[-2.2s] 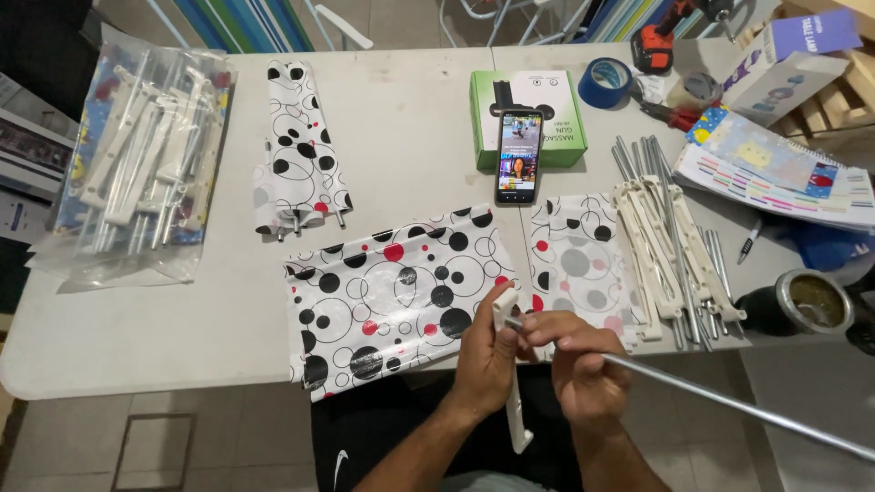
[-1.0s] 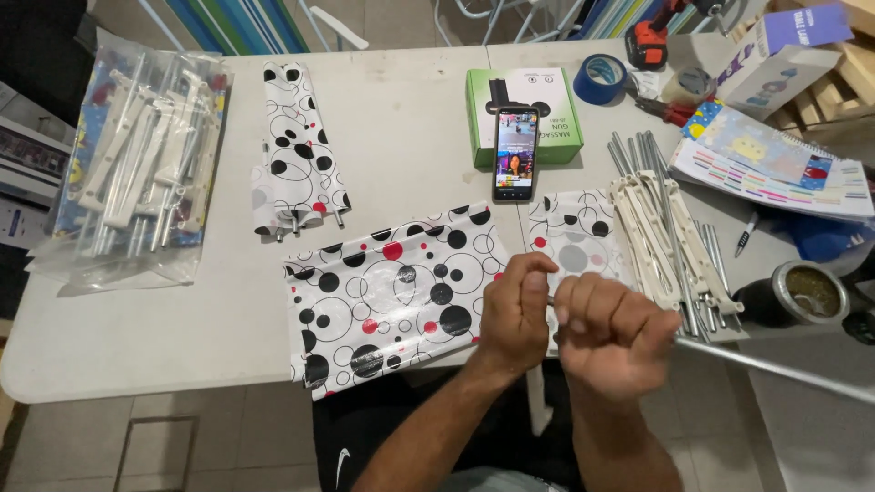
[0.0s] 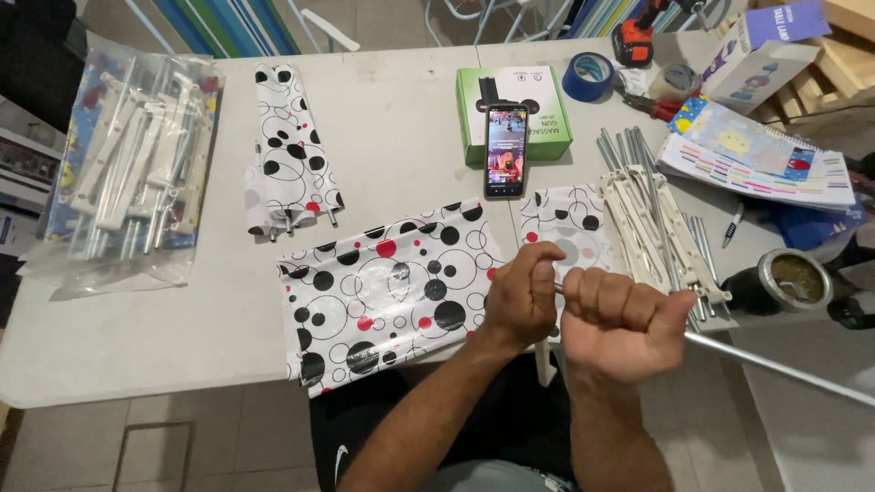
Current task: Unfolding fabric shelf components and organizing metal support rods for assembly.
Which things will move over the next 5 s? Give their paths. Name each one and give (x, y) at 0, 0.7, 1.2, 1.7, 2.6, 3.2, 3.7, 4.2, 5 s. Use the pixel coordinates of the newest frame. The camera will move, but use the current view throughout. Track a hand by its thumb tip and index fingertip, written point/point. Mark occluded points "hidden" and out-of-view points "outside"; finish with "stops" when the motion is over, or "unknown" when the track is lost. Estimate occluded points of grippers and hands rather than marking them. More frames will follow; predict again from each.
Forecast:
long metal rod: (725, 350) (706, 244) (660, 203) (660, 203) hidden hidden hidden hidden hidden
white plastic connector bar: (541, 346) (458, 393) (484, 340) (594, 277) hidden hidden hidden hidden hidden
long circle-patterned fabric panel: (293, 142) (293, 142) (293, 142) (293, 142) (293, 142) (295, 128) (327, 123) (427, 316) (425, 298)
left hand: (543, 259)/(565, 254) (443, 316)/(468, 301) (493, 359)/(504, 352) (541, 349)/(537, 328) (397, 317)/(386, 282) (333, 187)/(319, 180) (274, 251)/(278, 238) (326, 381)/(338, 375) (359, 328)/(376, 322)
right hand: (692, 291)/(644, 322) (684, 248)/(689, 258) (649, 279)/(665, 272) (586, 270)/(576, 271) (631, 229)/(653, 214) (579, 306)/(581, 306) (543, 296)/(545, 297) (558, 289)/(532, 283) (551, 320)/(551, 320)

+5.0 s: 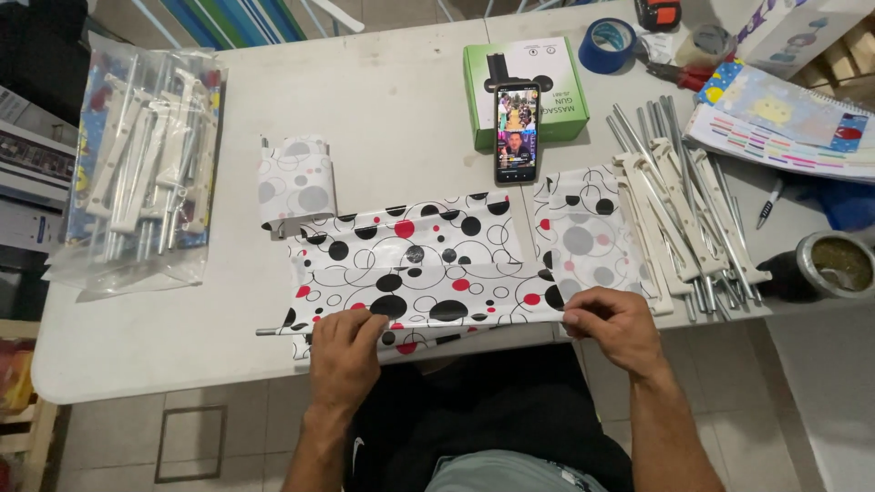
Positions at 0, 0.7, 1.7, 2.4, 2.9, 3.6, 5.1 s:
long circle-patterned fabric panel: (431, 297) (424, 292) (402, 277) (402, 288) (425, 296) (425, 294) (389, 284)
long metal rod: (417, 324) (597, 292) (615, 293) (700, 213) (697, 202) hidden hidden
long metal rod: hidden hidden hidden hidden (406, 307) (427, 346) (678, 202)
left hand: (367, 326)/(383, 321) (342, 306)/(361, 302) (313, 307)/(331, 299) (332, 304)/(334, 299) (354, 309)/(347, 307) (298, 304)/(299, 303) (297, 263)/(307, 272)
right hand: (565, 314)/(565, 315) (640, 293)/(635, 285) (765, 342)/(752, 334) (736, 313)/(747, 318) (579, 303)/(590, 278) (539, 324)/(531, 317) (722, 274)/(731, 275)

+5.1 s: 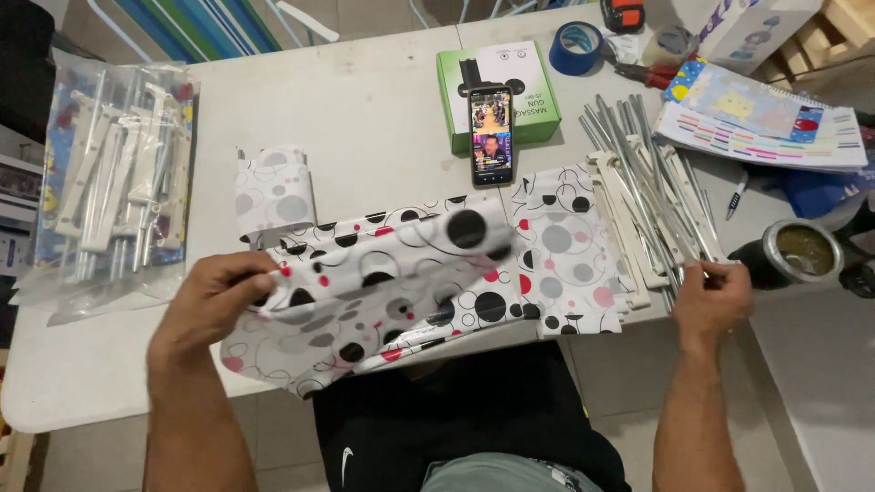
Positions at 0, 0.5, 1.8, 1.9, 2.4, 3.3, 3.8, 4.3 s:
long circle-patterned fabric panel: (369, 294) (414, 275) (396, 260) stops
long metal rod: (649, 198) (641, 190) (628, 187) hidden hidden hidden hidden hidden
small circle-patterned fabric panel: (275, 191) (275, 191) (257, 144) (296, 155) (413, 247) (396, 276) (409, 269) (411, 288)
short metal rod: hidden hidden hidden (327, 167) (458, 259) (462, 290) (479, 294) (672, 201)
left hand: (275, 277)/(287, 285) (358, 231)/(362, 233) (231, 147)/(248, 143) (262, 151)/(276, 146) (370, 249)/(383, 240) (446, 256)/(441, 240) (394, 215)/(393, 212) (359, 275)/(335, 261)
right hand: (696, 266)/(704, 266) (680, 256)/(686, 262) (521, 294)/(535, 298) (500, 297)/(513, 293) (451, 261)/(443, 238) (457, 281)/(459, 247) (507, 331)/(494, 307) (674, 220)/(683, 214)

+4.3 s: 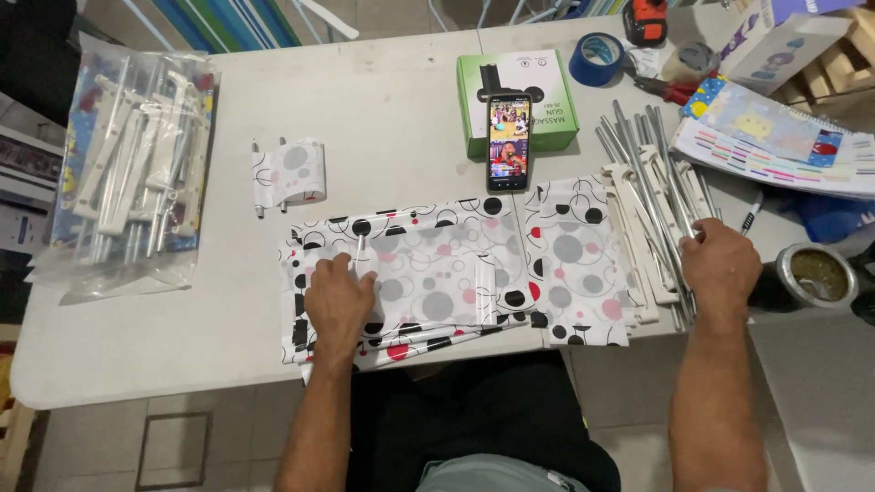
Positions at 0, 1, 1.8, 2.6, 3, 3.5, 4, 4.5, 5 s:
small circle-patterned fabric panel: (421, 291) (442, 330) (501, 339) (574, 256) stops
small circle-patterned fabric panel: (290, 172) (290, 172) (290, 172) (290, 172) (287, 163) (295, 152) (410, 258) (414, 275) (409, 287)
short metal rod: (360, 267) (546, 269) hidden hidden hidden hidden hidden hidden hidden
short metal rod: (283, 175) (283, 175) (283, 175) (283, 175) (283, 175) (322, 168) (444, 263) (450, 270) (466, 278)
left hand: (370, 276)/(347, 260) (414, 284)/(417, 282) (492, 318)/(496, 308) (354, 278)/(342, 253) (307, 200)/(292, 172) (254, 173)/(263, 154) (364, 273)/(374, 256) (368, 292)/(384, 282) (440, 287)/(436, 260)
right hand: (689, 238)/(698, 233) (601, 273)/(602, 261) (526, 338)/(531, 307) (586, 238)/(609, 214) (557, 295)/(568, 286) (511, 298)/(517, 287) (439, 267)/(433, 266) (444, 270)/(444, 262) (467, 289)/(469, 265)

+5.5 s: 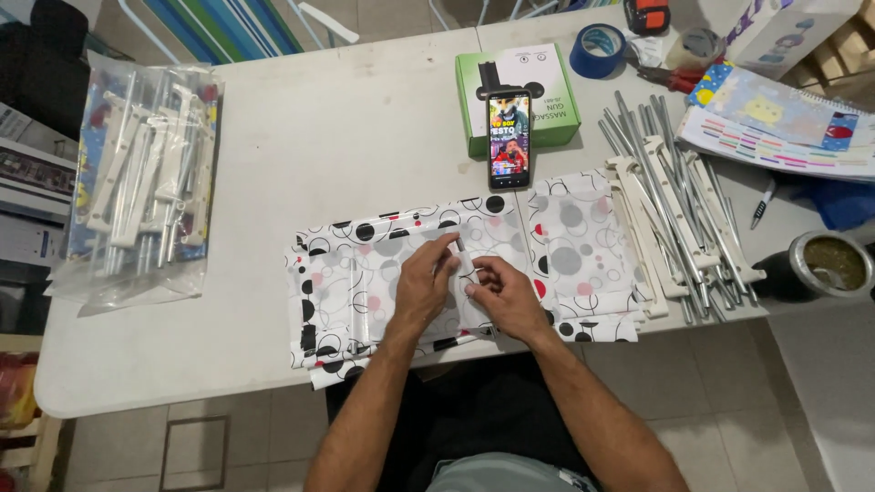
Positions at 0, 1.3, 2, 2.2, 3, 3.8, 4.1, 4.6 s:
small circle-patterned fabric panel: (407, 290) (412, 273) (442, 281) (444, 281) (415, 258) (417, 254) (410, 257) (529, 296)
short metal rod: (462, 280) (710, 197) (689, 197) (689, 197) (689, 197) hidden hidden hidden
short metal rod: (353, 303) (352, 308) (398, 307) (410, 315) (479, 336) (695, 193) stops
left hand: (457, 256)/(456, 236) (360, 300)/(325, 280) (393, 291)/(367, 248) (403, 290)/(380, 259) (383, 289)/(356, 274) (376, 289)/(358, 277) (380, 289)/(357, 279) (512, 391)/(500, 353)
right hand: (472, 288)/(474, 263) (698, 223)/(711, 218) (465, 417)/(455, 395) (450, 394)/(440, 365) (526, 355)/(527, 357) (699, 223)/(720, 233) (593, 278)/(593, 270) (550, 260)/(549, 224)

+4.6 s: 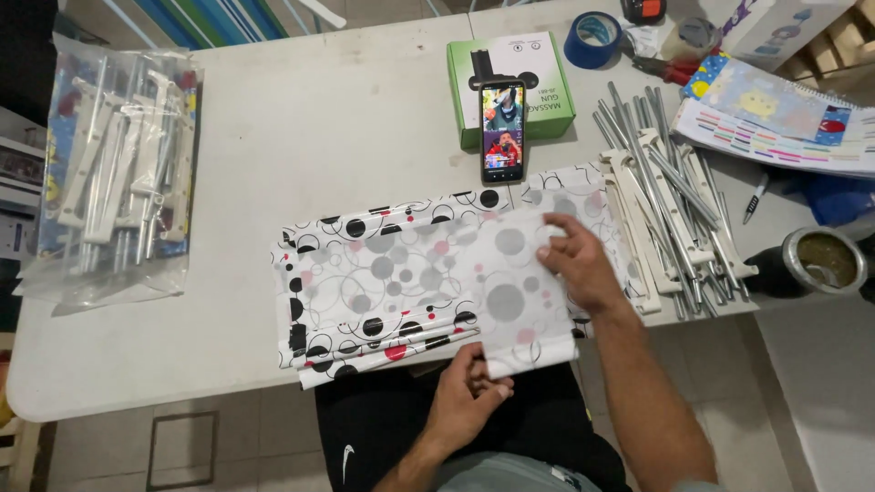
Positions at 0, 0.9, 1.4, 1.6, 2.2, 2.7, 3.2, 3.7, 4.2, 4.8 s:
stack of long circle-patterned fabric panels: (401, 287) (401, 287) (409, 293) (398, 291) (258, 248) (297, 238) (268, 259) (336, 244) (348, 172) (362, 231)
small circle-patterned fabric panel: (522, 291) (573, 245) stops
left hand: (505, 387)/(493, 349) (398, 238)/(396, 207) (387, 248)/(400, 228) (352, 265)/(363, 260) (253, 268)/(249, 274) (240, 277)/(236, 272) (265, 270)/(251, 257) (324, 252)/(297, 228) (343, 255)/(343, 253) (355, 303)/(319, 276)
right hand: (544, 254)/(544, 217) (521, 285)/(542, 257) (522, 278)/(549, 248) (530, 289)/(565, 233) (488, 358)/(409, 221) (387, 270)/(403, 250) (404, 222)/(415, 237) (395, 232)/(412, 236) (416, 239)/(420, 232) (439, 287)/(454, 247)

